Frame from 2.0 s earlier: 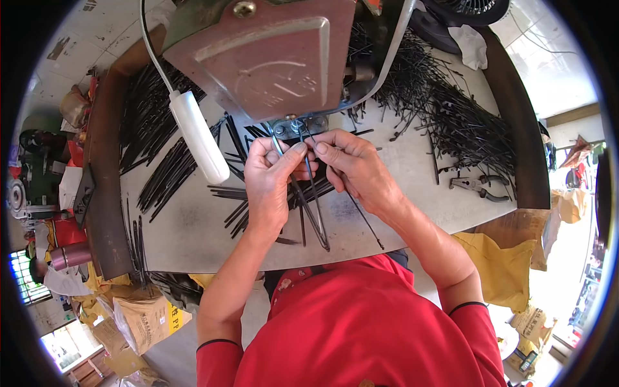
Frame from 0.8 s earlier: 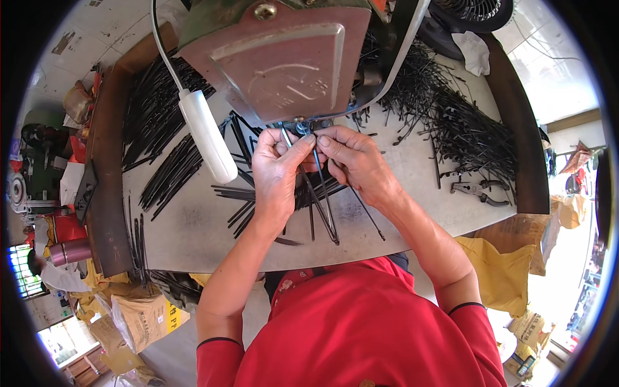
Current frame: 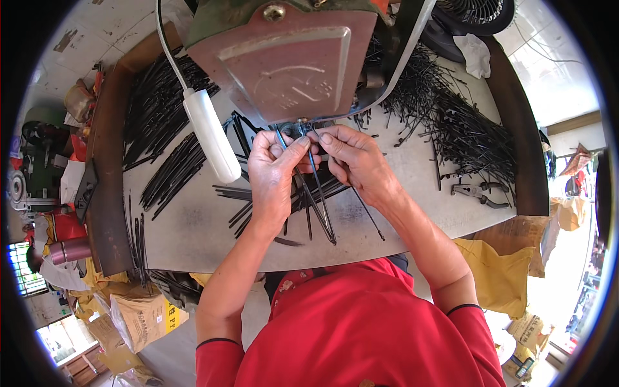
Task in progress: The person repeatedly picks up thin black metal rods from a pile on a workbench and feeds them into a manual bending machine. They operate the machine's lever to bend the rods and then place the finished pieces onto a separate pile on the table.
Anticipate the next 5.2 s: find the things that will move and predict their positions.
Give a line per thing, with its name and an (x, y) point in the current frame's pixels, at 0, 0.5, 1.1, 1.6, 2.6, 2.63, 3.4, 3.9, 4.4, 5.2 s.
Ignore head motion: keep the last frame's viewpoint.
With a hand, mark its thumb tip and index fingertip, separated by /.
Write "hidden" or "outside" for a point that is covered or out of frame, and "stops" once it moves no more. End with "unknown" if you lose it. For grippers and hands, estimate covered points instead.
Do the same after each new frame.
hinged black rib assembly: (315, 193) (320, 192) (315, 197) (186, 233) hidden hidden hidden hidden hidden hidden
short black metal rod: hidden hidden hidden hidden (340, 190) (340, 190) (339, 205) (339, 205) (339, 205) (343, 195)
thin hooked wire: hidden hidden hidden hidden (379, 149) (380, 149) (376, 143) (373, 138) hidden hidden
left hand: (306, 138)/(291, 140) (309, 135)/(293, 139) (307, 133)/(291, 137) (186, 192)/(178, 178) (332, 196)/(333, 189) (331, 196)/(332, 189) (110, 116)/(113, 116) (129, 97)/(126, 96) (127, 158)/(126, 124) (341, 198)/(333, 185)
right hand: (327, 137)/(313, 142) (326, 136)/(314, 142) (320, 138)/(317, 150) (401, 150)/(394, 137) (394, 151)/(389, 144) (395, 150)/(391, 144) (397, 146)/(398, 145) (386, 143)/(389, 141) (391, 161)/(391, 157) (360, 192)/(363, 184)

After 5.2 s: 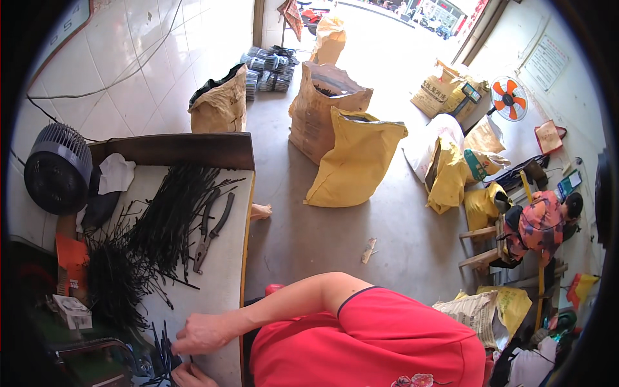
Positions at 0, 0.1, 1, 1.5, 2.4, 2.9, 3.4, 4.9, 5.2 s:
short black metal rod: (191, 360) (185, 364) (165, 369) (155, 371) (156, 372) (158, 373) (157, 375) (191, 368) (208, 370)
left hand: (191, 363)/(185, 362) (190, 364)/(183, 361) outside (152, 368)/(146, 362) (151, 369)/(147, 362) (153, 371)/(149, 363) (150, 370)/(146, 363) outside outside
right hand: (187, 352)/(182, 347) (194, 358)/(190, 352) (191, 364)/(184, 361) (159, 354)/(154, 350) (159, 359)/(150, 356) (162, 358)/(155, 355) (161, 360)/(152, 357) (195, 357)/(159, 362) (209, 369)/(198, 369)

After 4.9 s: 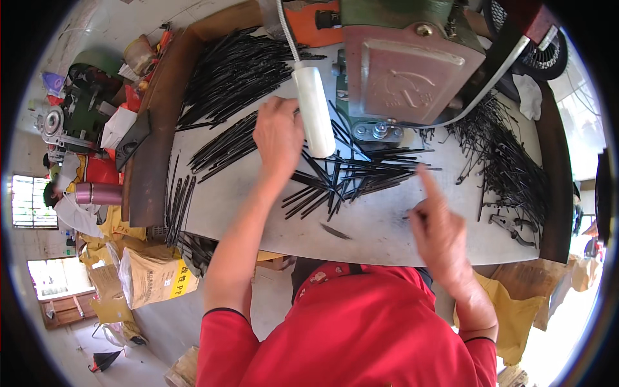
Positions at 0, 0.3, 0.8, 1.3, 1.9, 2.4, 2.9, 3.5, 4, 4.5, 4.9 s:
short black metal rod: (408, 215) (389, 225) (391, 159) (394, 160) (392, 161) (391, 160) (397, 155) (376, 154) (403, 134) (412, 135) (409, 133)
long black metal rod: hidden (314, 170) (350, 184) (351, 184) (356, 184) (356, 185) (339, 183) (368, 193) (342, 138) (340, 135) (338, 129)
left hand: (305, 114)/(301, 104) (300, 111)/(298, 103) (366, 137)/(365, 125) (369, 137)/(370, 128) (369, 136)/(371, 128) (371, 136)/(372, 128) (367, 133)/(362, 135) (375, 186)/(372, 169) (342, 134)/(338, 128) (350, 129)/(346, 128) (347, 125)/(344, 123)
right hand: (415, 216)/(418, 172) (390, 226)/(389, 211) (387, 149)/(381, 154) (391, 142)/(383, 144) (389, 145)/(382, 147) (389, 144)/(382, 146) (390, 141)/(389, 149) (376, 154)/(378, 146) (418, 127)/(410, 131) (426, 132)/(418, 133) (422, 130)/(415, 131)

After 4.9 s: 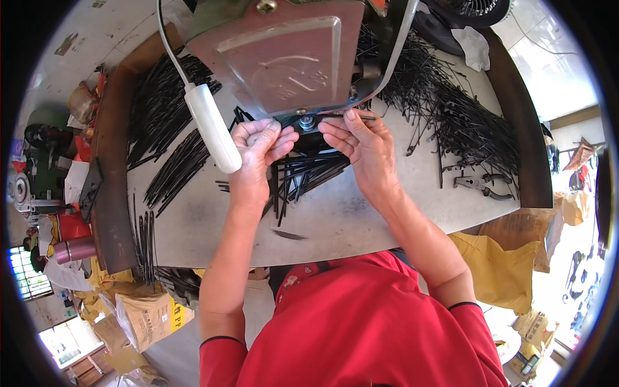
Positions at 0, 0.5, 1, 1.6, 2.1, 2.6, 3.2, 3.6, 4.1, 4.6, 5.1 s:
long black metal rod: (266, 133) (267, 136) (275, 140) (269, 138) (269, 137) (265, 130) (278, 127) (287, 197) (307, 201) (291, 185) (292, 184)
left hand: (274, 126)/(271, 124) (268, 127)/(266, 127) (275, 132)/(277, 132) (275, 129)/(274, 130) (275, 129)/(272, 129) (276, 123)/(271, 123) (254, 126)/(260, 121) (270, 135)/(280, 137) (297, 137)/(300, 138) (300, 127)/(298, 122) (301, 128)/(300, 122)
right hand: (353, 109)/(347, 113) (359, 113)/(352, 116) (358, 117)/(350, 116) (356, 113)/(350, 114) (354, 110)/(348, 113) (354, 108)/(344, 114) (354, 132)/(346, 134) (465, 139)/(466, 130) (491, 109)/(492, 89) (329, 130)/(325, 136) (319, 125)/(315, 133)

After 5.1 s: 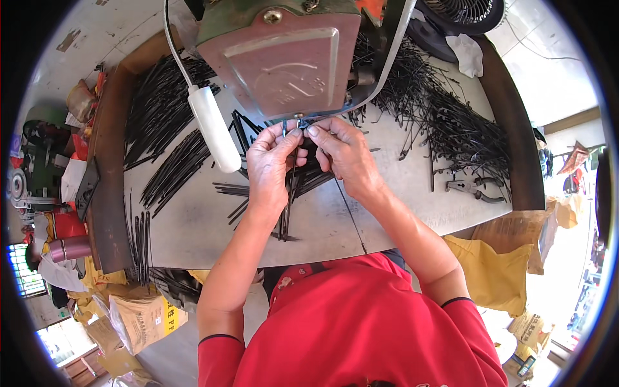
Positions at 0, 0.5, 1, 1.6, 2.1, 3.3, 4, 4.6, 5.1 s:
long black metal rod: (287, 186) (288, 186) (290, 187) (310, 195) (316, 184) (319, 183) (312, 187) (181, 234) hidden
thin black tipped rod: (342, 195) (342, 194) (345, 193) (350, 198) (356, 187) (347, 187) (349, 188) (196, 235) hidden
left hand: (298, 131)/(296, 125) (299, 130)/(296, 125) (298, 129)/(296, 126) (310, 144)/(298, 148) (311, 135)/(298, 140) (308, 134)/(298, 138) (305, 133)/(295, 136) (176, 191)/(169, 177) (314, 202)/(316, 193)
right hand: (315, 128)/(310, 136) (315, 130)/(309, 135) (314, 127)/(309, 136) (326, 147)/(317, 152) (324, 136)/(315, 142) (322, 136)/(311, 143) (319, 137)/(312, 145) (371, 158)/(368, 154) (395, 149)/(392, 143)

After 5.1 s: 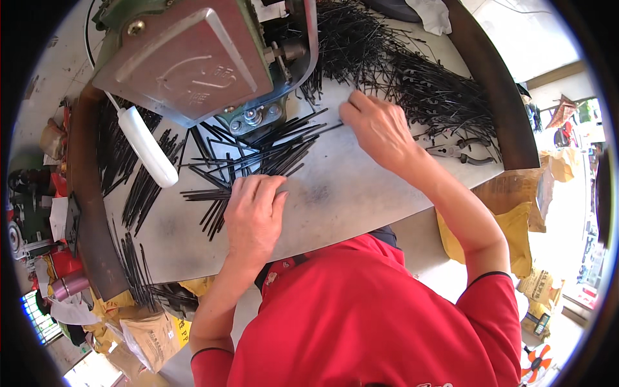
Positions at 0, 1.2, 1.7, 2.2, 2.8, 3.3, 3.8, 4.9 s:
short black metal rod: (286, 174) (289, 180) (240, 153) (244, 145) stops
thin hooked wire: hidden (360, 114) (317, 203) (267, 126) stops
left hand: (280, 194)/(279, 184) (285, 183)/(286, 178) (238, 154)/(243, 140) (244, 131)/(246, 117) stops
right hand: (360, 122)/(356, 116) (380, 122)/(379, 118) (339, 201)/(332, 196) (276, 134)/(278, 125) stops

